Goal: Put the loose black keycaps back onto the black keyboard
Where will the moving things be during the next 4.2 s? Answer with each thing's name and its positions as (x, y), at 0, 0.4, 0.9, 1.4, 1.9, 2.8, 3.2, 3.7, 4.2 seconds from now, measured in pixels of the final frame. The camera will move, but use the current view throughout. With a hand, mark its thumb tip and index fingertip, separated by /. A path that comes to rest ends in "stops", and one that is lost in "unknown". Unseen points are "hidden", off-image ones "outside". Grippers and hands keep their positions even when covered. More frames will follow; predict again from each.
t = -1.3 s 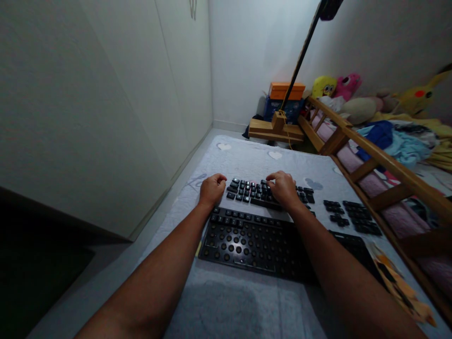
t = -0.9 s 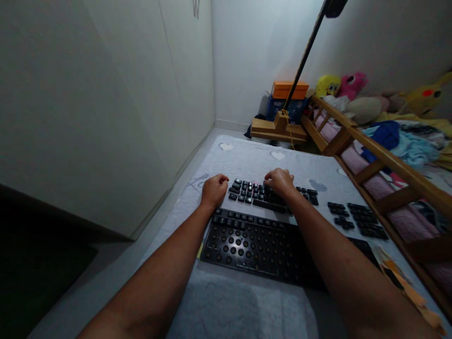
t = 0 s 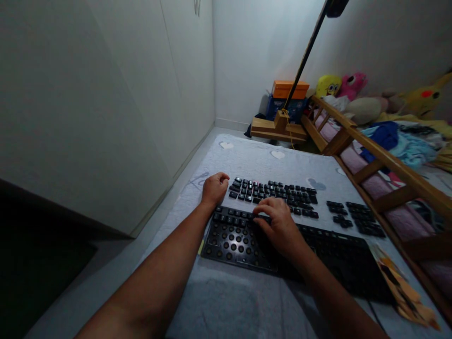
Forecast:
black keycap: (254, 216) (250, 221) stops
right hand: (257, 215)/(252, 213) (252, 225)/(248, 220) (250, 226)/(246, 223) (251, 223)/(247, 224) (250, 222)/(247, 224) (249, 222)/(246, 226) (269, 208)/(264, 209) (278, 182)/(275, 181) (272, 182)/(269, 183)

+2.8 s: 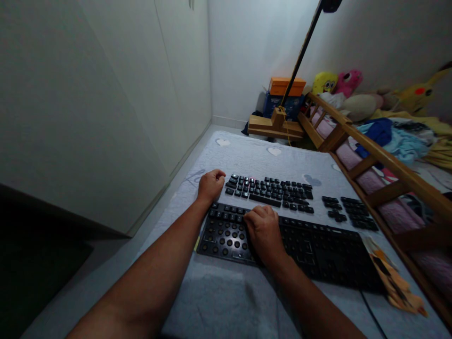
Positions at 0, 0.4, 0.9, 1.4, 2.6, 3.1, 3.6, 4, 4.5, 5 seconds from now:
black keycap: (266, 179) (266, 179) (266, 179) (266, 178) (255, 217) (251, 220) stops
right hand: (246, 218)/(242, 222) (265, 204)/(260, 205) (274, 178)/(271, 178) (268, 179)/(266, 179) (257, 219)/(253, 215) (254, 222)/(250, 220) (252, 223)/(248, 221) (254, 222)/(249, 220) (254, 223)/(250, 226) (281, 181)/(277, 181)

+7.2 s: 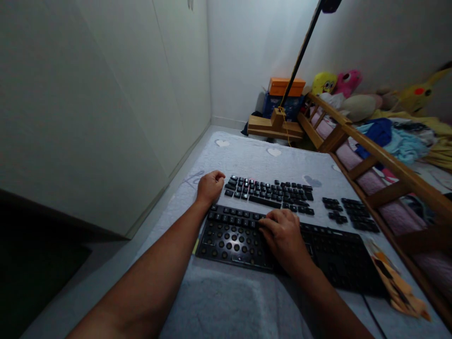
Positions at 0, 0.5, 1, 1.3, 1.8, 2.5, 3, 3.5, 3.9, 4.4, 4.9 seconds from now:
black keycap: (277, 182) (277, 182) (277, 182) (277, 182) (277, 182) (277, 182) (277, 182) (277, 182) (277, 182) (277, 181) (273, 212)
right hand: (262, 227)/(258, 224) (261, 226)/(257, 226) (260, 226)/(256, 226) (260, 226)/(257, 229) (260, 226)/(257, 232) (260, 226)/(257, 232) (273, 223)/(267, 221) (288, 186)/(285, 185) (280, 182)/(278, 179) (279, 181)/(277, 181) (276, 213)/(272, 210)

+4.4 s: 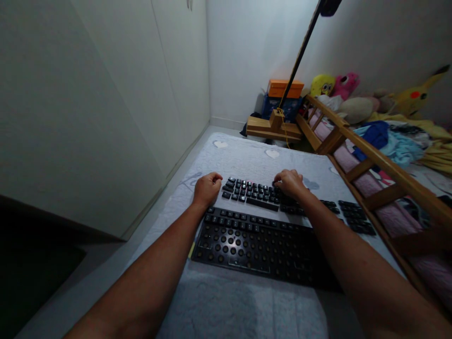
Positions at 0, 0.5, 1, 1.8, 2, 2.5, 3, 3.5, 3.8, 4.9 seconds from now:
black keycap: (274, 184) (270, 216) (267, 228) (264, 229) stops
right hand: (277, 183)/(274, 183) (273, 215)/(269, 213) (268, 230)/(263, 229) (266, 227)/(261, 230) (265, 225)/(262, 230) (264, 226)/(262, 230) (263, 226)/(261, 231) (272, 223)/(268, 224) (290, 204)/(286, 204) (282, 182)/(279, 183)

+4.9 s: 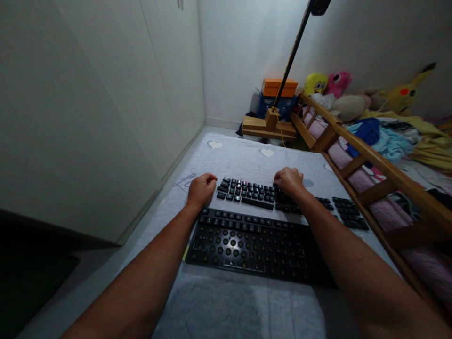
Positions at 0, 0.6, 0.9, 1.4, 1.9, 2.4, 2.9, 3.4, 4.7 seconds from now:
black keycap: (275, 184) (275, 184) (275, 184) (276, 180) (268, 228) (266, 229) stops
right hand: (277, 181)/(275, 181) (276, 184)/(274, 184) (276, 184)/(274, 184) (277, 181)/(275, 180) (271, 230)/(267, 227) (267, 232)/(263, 227) (268, 232)/(264, 231) (267, 231)/(261, 230) (284, 220)/(277, 220)

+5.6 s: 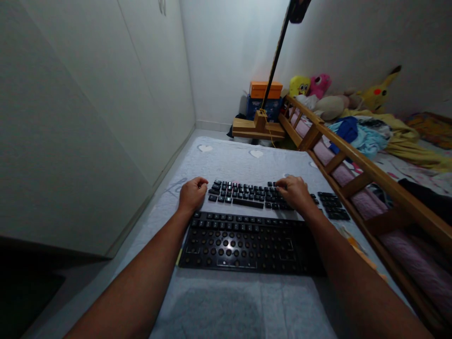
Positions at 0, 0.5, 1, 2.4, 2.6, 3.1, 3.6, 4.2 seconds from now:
black keycap: (270, 184) (270, 183) (272, 178) (263, 227) stops
right hand: (278, 188)/(275, 187) (272, 184)/(270, 183) (274, 180)/(271, 179) (264, 228)/(259, 228) (266, 228)/(261, 229) (264, 225)/(261, 229) stops

